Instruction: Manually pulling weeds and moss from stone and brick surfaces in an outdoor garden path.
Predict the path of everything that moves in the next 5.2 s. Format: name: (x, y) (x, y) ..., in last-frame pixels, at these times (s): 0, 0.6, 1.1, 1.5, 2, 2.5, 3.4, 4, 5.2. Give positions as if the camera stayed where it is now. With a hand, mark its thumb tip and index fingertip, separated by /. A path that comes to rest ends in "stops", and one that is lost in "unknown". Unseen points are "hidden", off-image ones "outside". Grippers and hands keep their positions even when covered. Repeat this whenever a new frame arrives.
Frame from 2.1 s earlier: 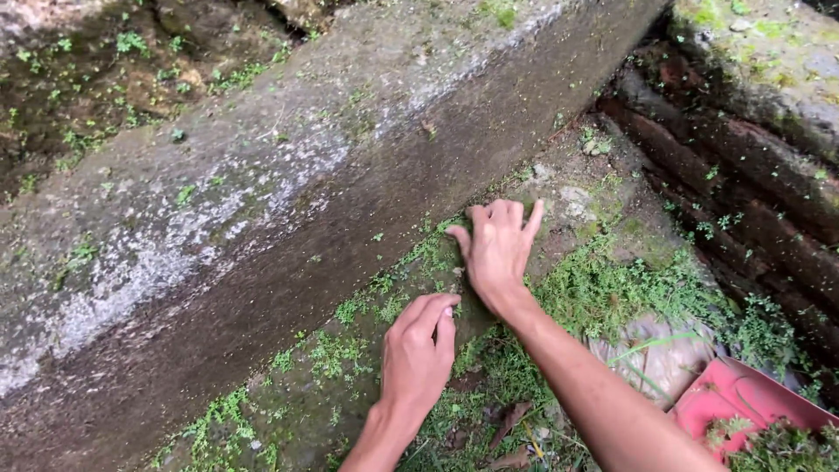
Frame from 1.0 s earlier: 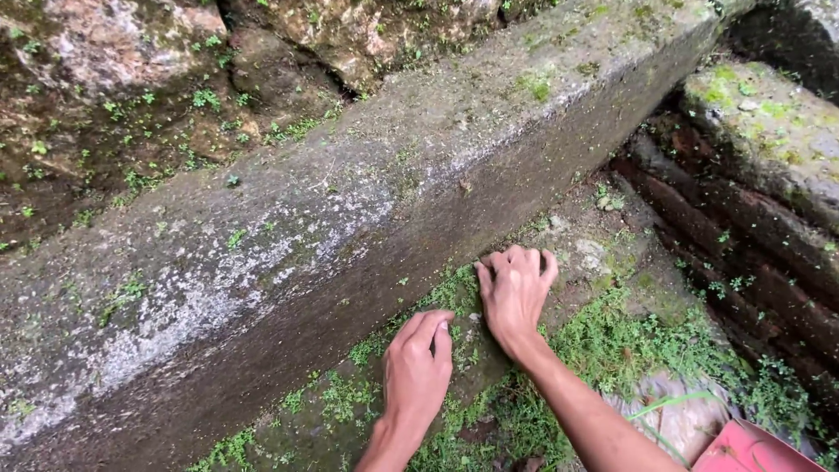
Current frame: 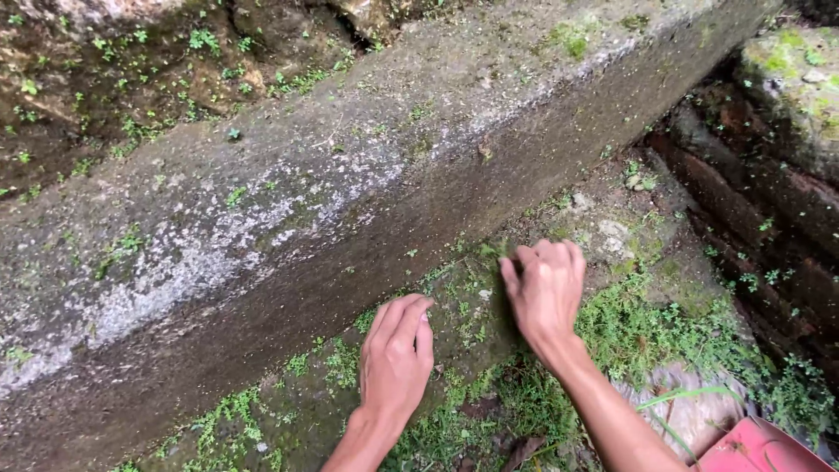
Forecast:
left hand: (417, 318)/(423, 302) (496, 342)/(507, 325) (408, 355)/(421, 339) (524, 310)/(522, 278) (426, 320)/(438, 301) (454, 248)/(462, 247) (481, 283)/(496, 293) (467, 266)/(481, 269) (360, 379)/(366, 372)
right hand: (509, 259)/(516, 256) (486, 267)/(509, 245) (500, 262)/(505, 273) (586, 334)/(572, 313) (459, 246)/(472, 238) (508, 294)/(514, 279) (542, 304)/(542, 289) (539, 306)/(539, 294) (455, 248)/(465, 245)

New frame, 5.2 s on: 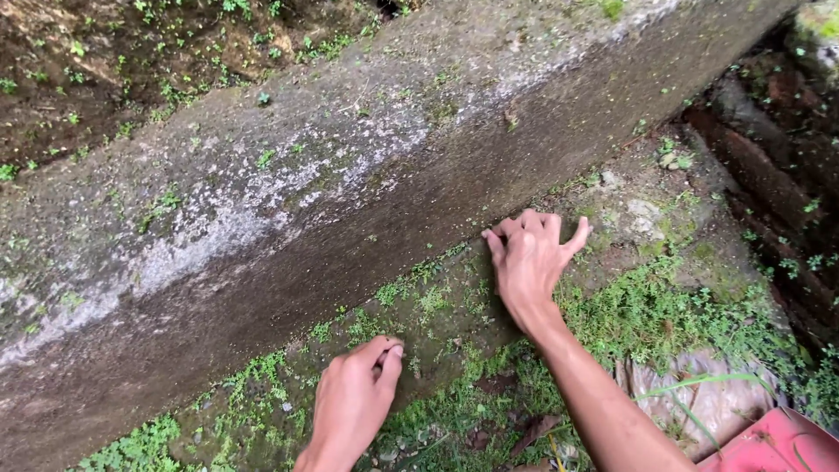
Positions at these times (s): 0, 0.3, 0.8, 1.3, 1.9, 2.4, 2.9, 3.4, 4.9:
left hand: (391, 357)/(397, 351) (409, 324)/(401, 300) (471, 348)/(476, 335) (371, 345)/(366, 318) (400, 356)/(406, 327) (351, 362)/(352, 340) (457, 353)/(462, 323) (444, 331)/(446, 308) (507, 345)/(506, 326)
right hand: (491, 234)/(501, 231) (495, 243)/(510, 240) (456, 304)/(471, 290) (438, 285)/(447, 288) (410, 302)/(417, 282) (383, 292)/(395, 294) (491, 314)/(493, 278) (556, 373)/(539, 355) (544, 321)/(527, 297)

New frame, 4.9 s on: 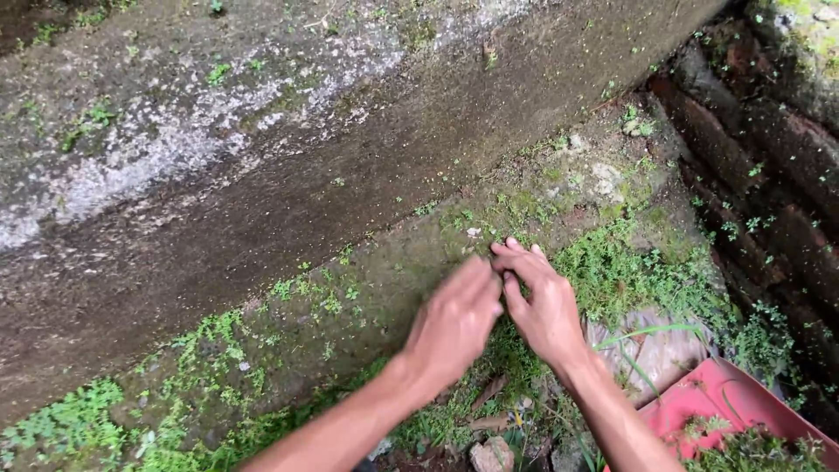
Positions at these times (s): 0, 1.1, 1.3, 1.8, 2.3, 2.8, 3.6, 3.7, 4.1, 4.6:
left hand: (473, 303)/(473, 285) (470, 268)/(477, 259) (505, 316)/(512, 297) (390, 289)/(398, 279) (511, 268)/(490, 211) (493, 270)/(506, 265) (495, 278)/(508, 270) (485, 246)/(492, 231) (568, 286)/(566, 254) (506, 193)/(505, 191)
right hand: (511, 279)/(495, 256) (544, 248)/(534, 226) (517, 244)/(509, 224) (421, 225)/(435, 226) (562, 338)/(581, 344) (558, 298)/(561, 276) (522, 228)/(519, 189) (508, 235)/(509, 193) (580, 333)/(577, 317) (574, 339)/(570, 315)

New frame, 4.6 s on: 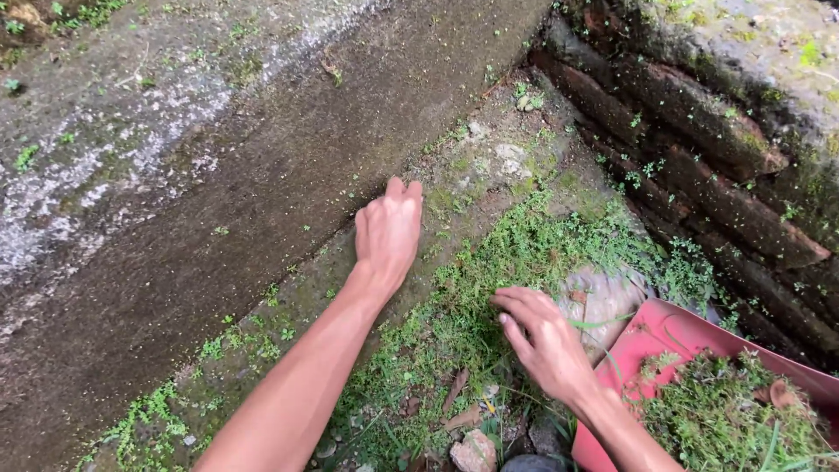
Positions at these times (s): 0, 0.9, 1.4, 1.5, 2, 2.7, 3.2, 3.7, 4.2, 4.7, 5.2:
clump of small green weeds and moss: (469, 321) (469, 321) (469, 321) (469, 321) (469, 321) (469, 321) (479, 343) (489, 360) (478, 344) (487, 356) (470, 343)
left hand: (407, 200)/(407, 199) (445, 239)/(432, 216) (435, 220)/(429, 199) (430, 211)/(429, 205) (440, 247)/(436, 231) (442, 303)/(435, 263) (515, 290)/(538, 261) (472, 342)/(495, 308) (457, 392)/(469, 389) (523, 314)/(534, 267) (442, 377)/(441, 357)
right hand: (505, 322)/(498, 300) (518, 276)/(512, 252) (527, 286)/(519, 265) (529, 286)/(521, 263) (527, 290)/(518, 269) (525, 263)/(547, 224) (499, 357)/(500, 331) (515, 418)/(528, 411) (511, 399)/(514, 399) (551, 268)/(564, 237) (487, 281)/(508, 267)

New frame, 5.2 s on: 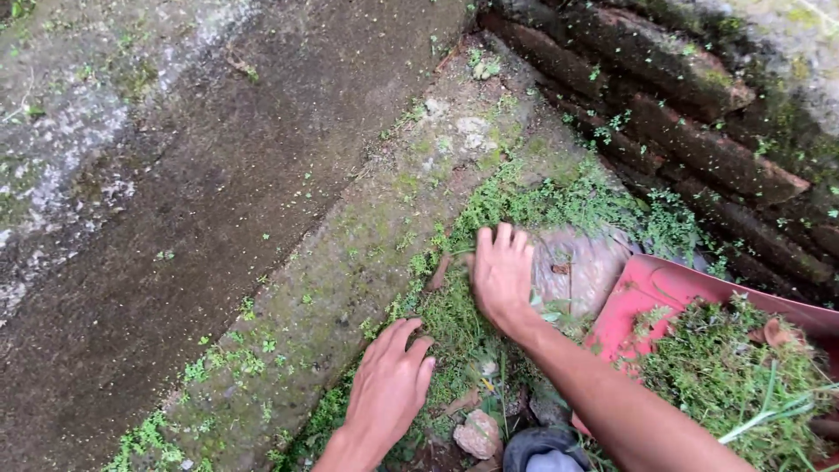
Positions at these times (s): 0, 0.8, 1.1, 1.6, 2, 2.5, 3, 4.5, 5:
clump of small green weeds and moss: (455, 321) (475, 321) (470, 314) (474, 324) (478, 326) (467, 313) stops
left hand: (427, 360)/(425, 340) (451, 299)/(466, 260) (430, 352)/(446, 319) (444, 305)/(455, 277) (458, 294)/(464, 269) (422, 351)/(434, 321) (442, 314)/(448, 295) (431, 291)/(437, 278) (429, 205)/(435, 197)
right hand: (467, 256)/(486, 239) (465, 365)/(475, 333) (486, 271)/(503, 225) (496, 295)/(487, 291) (481, 348)/(480, 333) (492, 206)/(498, 227) (488, 202)/(507, 157) (482, 207)/(497, 164) (465, 190)/(471, 217)

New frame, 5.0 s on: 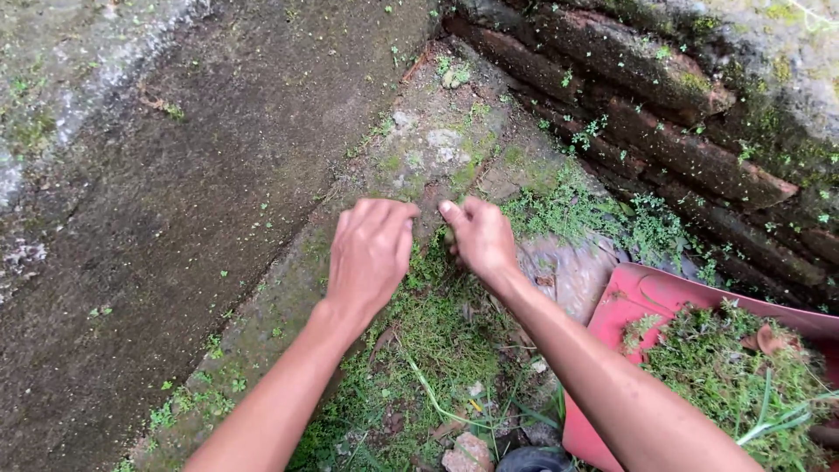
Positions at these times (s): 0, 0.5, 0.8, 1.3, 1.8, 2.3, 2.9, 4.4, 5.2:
clump of small green weeds and moss: (435, 334) (435, 334) (435, 334) (435, 334) (449, 340) (469, 346) (463, 351) (458, 352) (449, 342)
left hand: (406, 225)/(412, 215) (441, 213)/(460, 184) (463, 210)/(463, 203) (440, 298)/(444, 286) (437, 252)/(447, 221) (445, 352)/(459, 320) (444, 311)/(467, 257) (424, 337)/(446, 306) (414, 370)/(431, 334)
right hand: (445, 204)/(453, 230) (470, 283)/(471, 303) (494, 226)/(495, 217) (471, 208)/(476, 197) (466, 296)/(465, 280) (457, 231)/(465, 248) (471, 261)/(475, 272) (459, 281)/(469, 290) (459, 246)/(473, 253)

